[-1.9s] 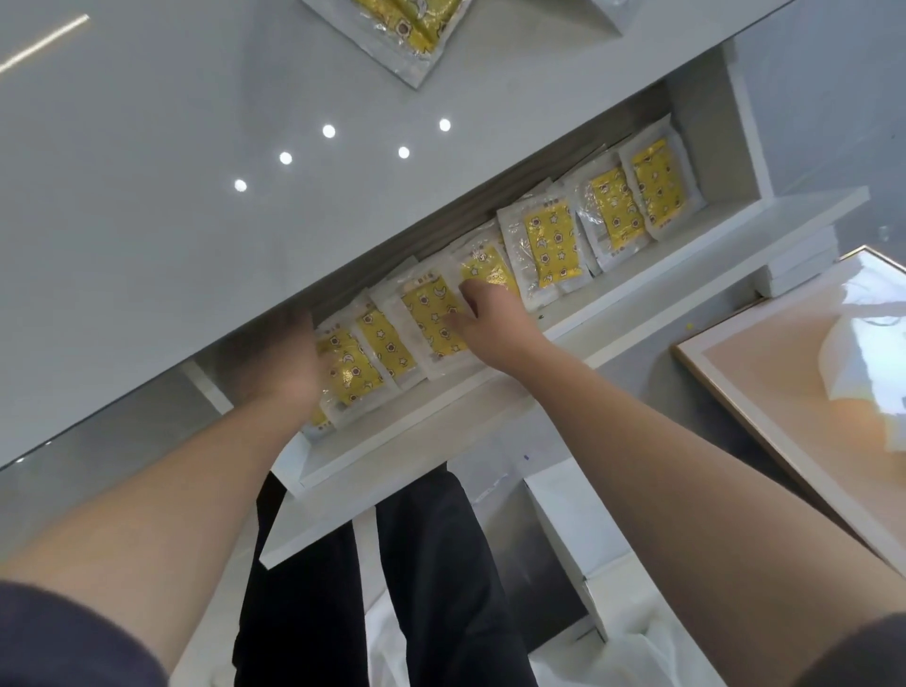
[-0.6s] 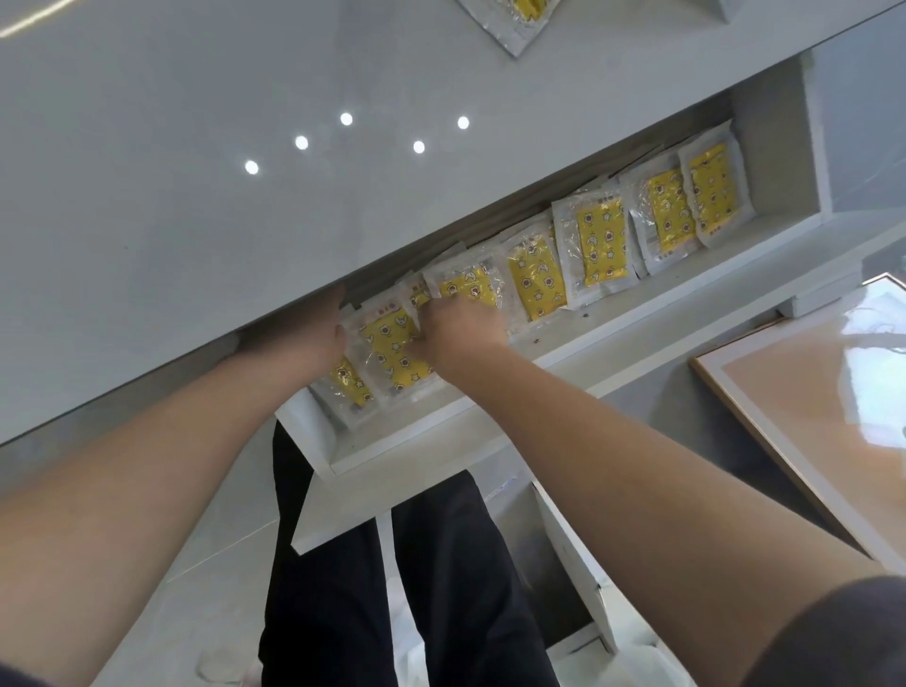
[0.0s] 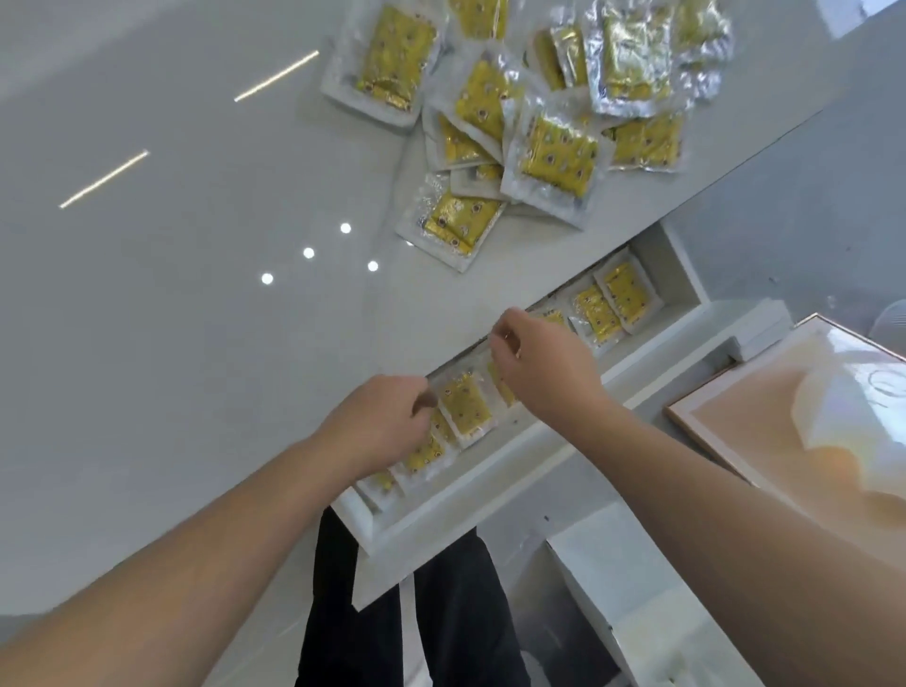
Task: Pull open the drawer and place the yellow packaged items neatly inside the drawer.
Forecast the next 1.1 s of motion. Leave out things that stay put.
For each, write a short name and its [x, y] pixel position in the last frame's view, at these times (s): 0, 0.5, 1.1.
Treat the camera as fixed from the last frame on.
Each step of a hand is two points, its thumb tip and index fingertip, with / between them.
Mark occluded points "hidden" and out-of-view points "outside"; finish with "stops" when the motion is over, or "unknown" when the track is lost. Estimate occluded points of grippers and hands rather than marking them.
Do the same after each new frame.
yellow packet in clear wrapper: [558, 153] [546, 144] [537, 156]
yellow packet in clear wrapper: [484, 96] [484, 96] [515, 110]
left hand: [427, 402]/[434, 403] [459, 149]/[464, 103] [492, 127]/[542, 69]
right hand: [496, 329]/[495, 341] [531, 213]/[558, 116] [519, 205]/[545, 115]

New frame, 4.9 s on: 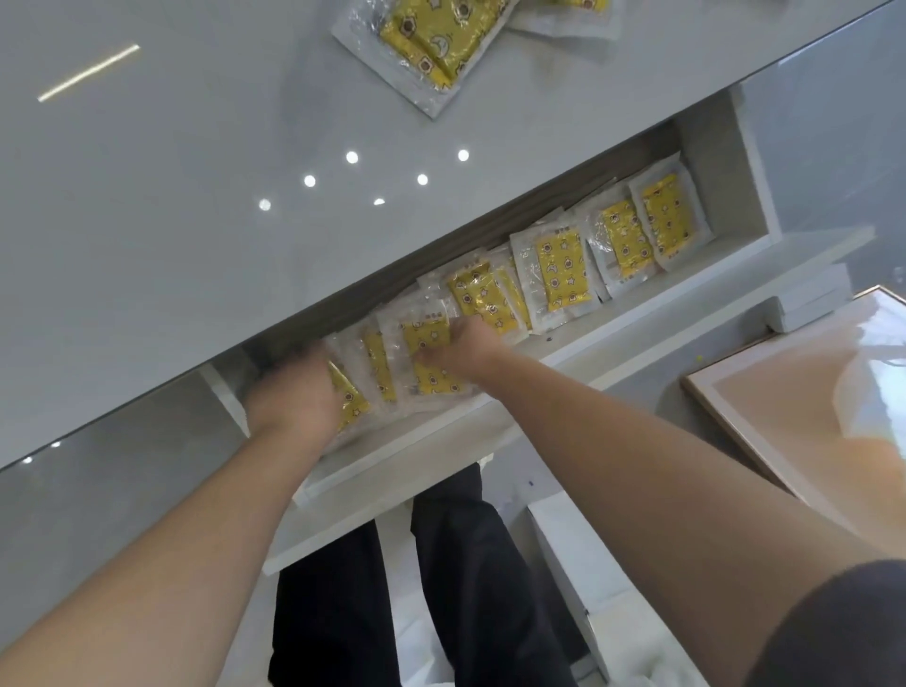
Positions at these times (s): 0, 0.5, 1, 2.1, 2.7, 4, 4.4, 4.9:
yellow packet in clear wrapper: [429, 351] [542, 281] [531, 284] [479, 238] [479, 238] hidden hidden hidden
yellow packet in clear wrapper: [344, 394] [370, 368] [398, 341] stops
yellow packet in clear wrapper: hidden hidden hidden outside outside [548, 242] [510, 275] [515, 265]
yellow packet in clear wrapper: hidden outside outside outside outside [667, 228] [642, 208] [661, 205]
yellow packet in clear wrapper: hidden hidden hidden hidden hidden [605, 256] [551, 273] [555, 260]
left hand: [330, 383]/[309, 361] [409, 335]/[404, 302] [460, 303]/[458, 266] outside outside [588, 247]/[576, 241] [543, 269]/[520, 270] [547, 253]/[516, 252]
right hand: [418, 353]/[433, 349] [546, 284]/[558, 273] [547, 269]/[570, 243] outside outside [672, 230]/[652, 220] [654, 209]/[673, 176] [680, 202]/[688, 188]

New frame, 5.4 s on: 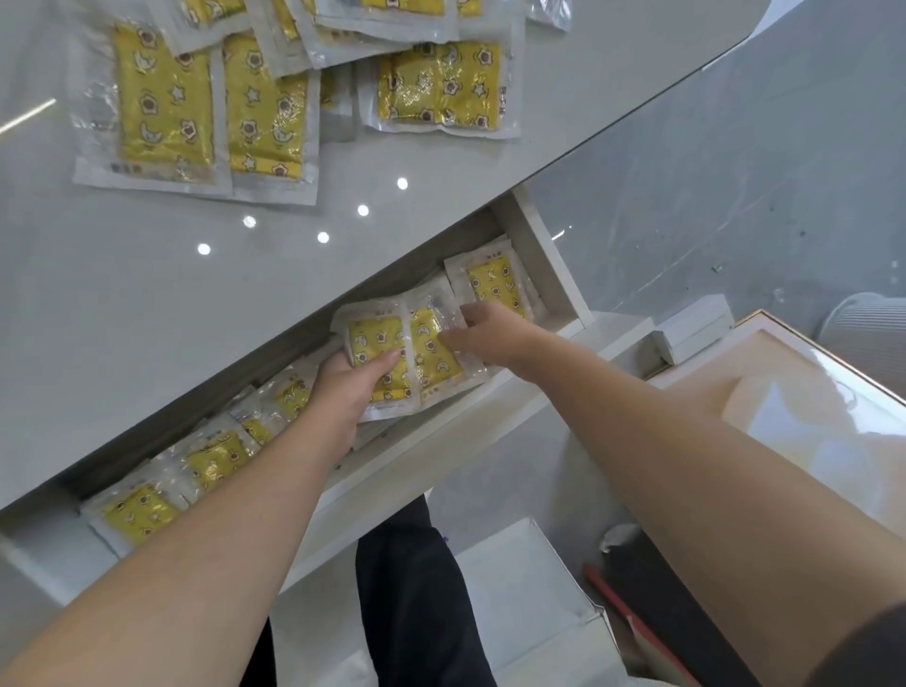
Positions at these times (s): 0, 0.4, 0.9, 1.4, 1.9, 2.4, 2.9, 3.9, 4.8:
yellow packet in clear wrapper: [379, 354] [351, 377] [348, 387] stops
yellow packet in clear wrapper: [433, 347] [443, 335] [413, 332] [423, 311] [431, 341] stops
yellow packet in clear wrapper: [394, 10] [394, 10] [394, 10] [394, 10] [394, 10] [394, 10] outside outside [213, 198]
yellow packet in clear wrapper: outside outside outside outside outside outside [363, 41] [359, 34] [131, 349]
yellow packet in clear wrapper: outside outside outside outside outside outside outside outside [349, 148]
left hand: [401, 352]/[395, 345] [358, 371]/[354, 377] [331, 400]/[328, 405] [329, 399]/[277, 347] [320, 389]/[329, 375] outside outside outside [182, 218]/[185, 197]
right hand: [440, 330]/[451, 319] [478, 314]/[469, 308] [429, 329]/[403, 275] [408, 353]/[357, 311] [437, 338]/[387, 298] [477, 43]/[492, 1] outside outside [413, 151]/[427, 147]

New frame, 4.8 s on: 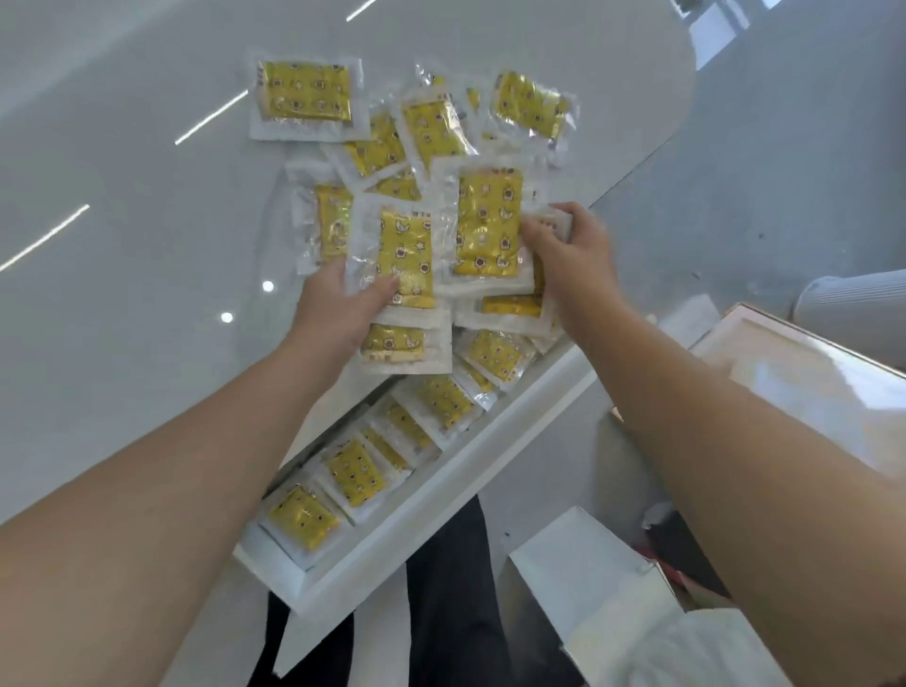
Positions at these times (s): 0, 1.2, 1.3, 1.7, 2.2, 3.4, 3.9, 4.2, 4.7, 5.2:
yellow packet in clear wrapper: [405, 258] [361, 466] [361, 466] [361, 466] [361, 466] hidden hidden hidden hidden hidden
yellow packet in clear wrapper: [396, 340] [357, 537] [367, 538] [296, 515] [316, 531] [307, 518] stops
yellow packet in clear wrapper: [488, 222] [425, 419] [422, 420] [397, 433] [398, 419] [339, 474] [350, 472] [352, 476] [359, 466] [359, 466]
left hand: [399, 270]/[385, 259] [375, 519]/[357, 504] [387, 518]/[367, 486] [289, 504]/[274, 494] [307, 475]/[297, 443] [318, 449]/[320, 445] unknown
right hand: [521, 219]/[526, 216] [445, 404]/[444, 394] [441, 406]/[441, 393] [413, 420]/[420, 399] [412, 408]/[422, 386] [358, 455]/[359, 428] [340, 448]/[339, 425] [346, 443]/[335, 428] [392, 402]/[389, 400] [438, 218]/[453, 202]

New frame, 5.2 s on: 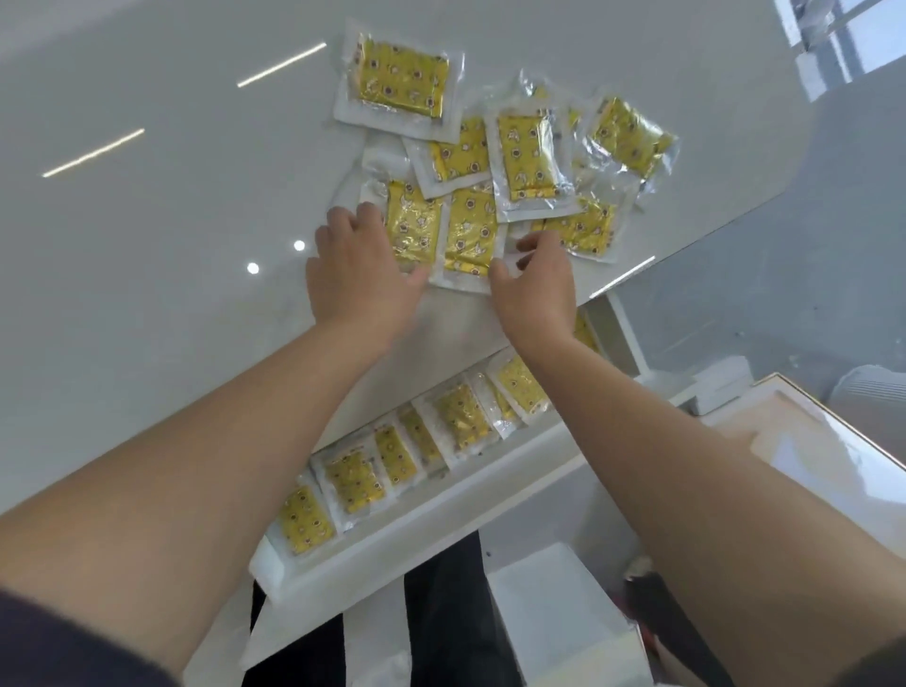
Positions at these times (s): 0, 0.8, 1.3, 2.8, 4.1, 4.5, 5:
yellow packet in clear wrapper: [411, 222] [421, 257] [450, 205] [379, 479] [426, 436] [481, 423] [570, 358]
yellow packet in clear wrapper: [471, 229] [532, 265] [531, 154] [461, 434] [506, 403] [526, 391] [526, 391]
yellow packet in clear wrapper: [459, 150] [459, 150] hidden [346, 461] [385, 423] [427, 413] [494, 386]
left hand: [422, 262]/[373, 220] [390, 220]/[397, 208] [481, 190]/[456, 133] [371, 475]/[360, 472] [416, 436]/[408, 428] [470, 413]/[451, 413] [497, 381]/[486, 376]
right hand: [497, 258]/[515, 244] [543, 290]/[538, 273] [542, 161]/[561, 155] [463, 435]/[476, 408] [514, 393]/[527, 398] [491, 404]/[494, 406] [587, 350]/[586, 334]

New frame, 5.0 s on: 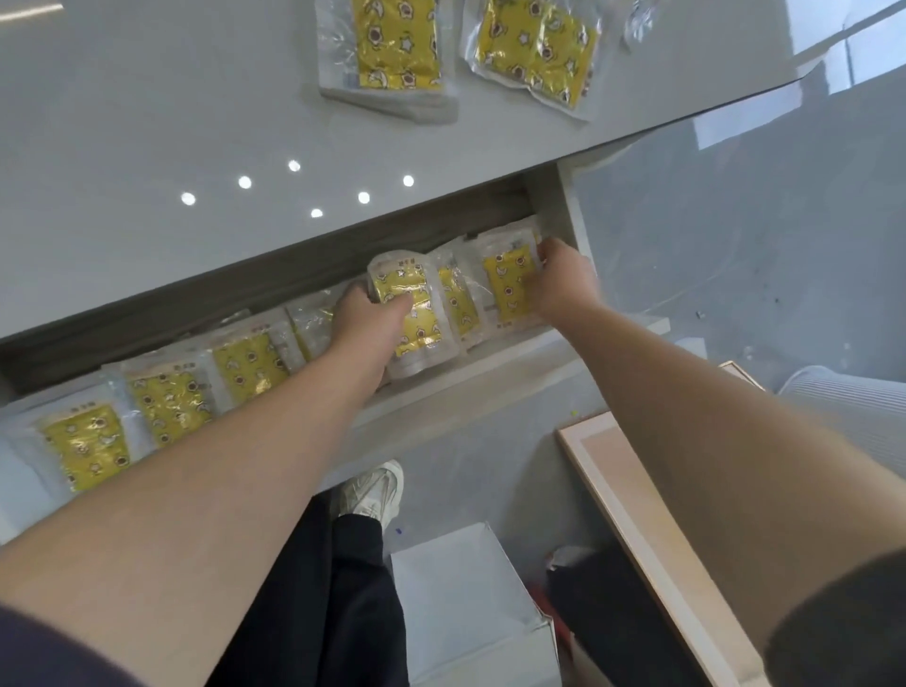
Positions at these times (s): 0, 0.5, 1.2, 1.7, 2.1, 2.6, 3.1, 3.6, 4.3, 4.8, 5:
yellow packet in clear wrapper: [409, 306] [454, 296] [451, 305] [451, 305] [451, 305] [451, 305] [451, 305] [451, 305] hidden hidden hidden
yellow packet in clear wrapper: hidden hidden outside outside outside outside outside [513, 124] [396, 315] [376, 315] [362, 316]
yellow packet in clear wrapper: [537, 48] [537, 48] [543, 48] [505, 61] outside outside [622, 1] [600, 193] [492, 305] [496, 292] [497, 281]
left hand: [408, 291]/[396, 286] [407, 313]/[401, 327] outside outside outside outside outside [530, 137]/[495, 135] [412, 305]/[383, 315] [387, 300]/[354, 315] [377, 302]/[354, 311]
right hand: [534, 271]/[534, 254] [567, 283]/[552, 269] [556, 44]/outside [526, 40]/outside outside outside outside [609, 192]/[612, 161] [489, 305]/[504, 277] [497, 291]/[511, 266] [497, 283]/[513, 259]

